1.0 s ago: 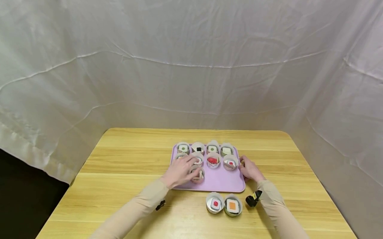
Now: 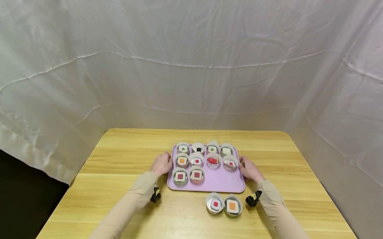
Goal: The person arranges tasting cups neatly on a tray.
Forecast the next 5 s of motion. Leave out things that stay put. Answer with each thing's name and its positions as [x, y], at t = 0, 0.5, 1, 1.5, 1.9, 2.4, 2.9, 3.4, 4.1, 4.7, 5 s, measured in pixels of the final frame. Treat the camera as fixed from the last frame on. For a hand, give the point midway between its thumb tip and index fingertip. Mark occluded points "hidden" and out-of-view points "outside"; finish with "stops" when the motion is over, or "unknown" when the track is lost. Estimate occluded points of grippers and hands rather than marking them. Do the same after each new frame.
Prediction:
right hand: [240, 165] [240, 165] [240, 165] [244, 159] [234, 162] [221, 177] [212, 197] [211, 208] [212, 210] [213, 208] [213, 205]

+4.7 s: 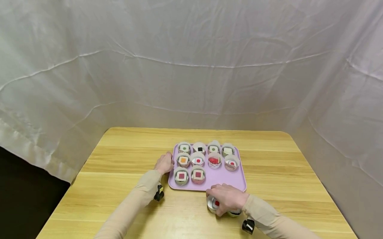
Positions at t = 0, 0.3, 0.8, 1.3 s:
tasting cup with white sushi piece with red center: [215, 203] [216, 201] [217, 190] [220, 178]
right hand: [214, 208] [214, 205] [217, 193] [218, 180]

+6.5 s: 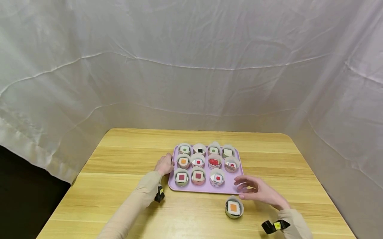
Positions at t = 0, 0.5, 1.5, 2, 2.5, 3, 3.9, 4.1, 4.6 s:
tasting cup with sushi piece with orange center: [234, 208] [234, 208] [234, 208] [232, 207] [232, 206] [233, 205] [238, 188] [238, 185] [239, 177]
right hand: [238, 188] [239, 198] [234, 208] [231, 209] [231, 207] [231, 205] [237, 189] [238, 185] [239, 178]

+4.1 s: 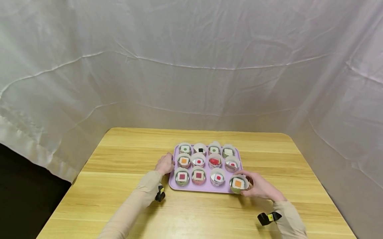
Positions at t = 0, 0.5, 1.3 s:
tasting cup with sushi piece with orange center: [239, 185] [240, 176] [237, 181]
right hand: [238, 185] [239, 177] [239, 176]

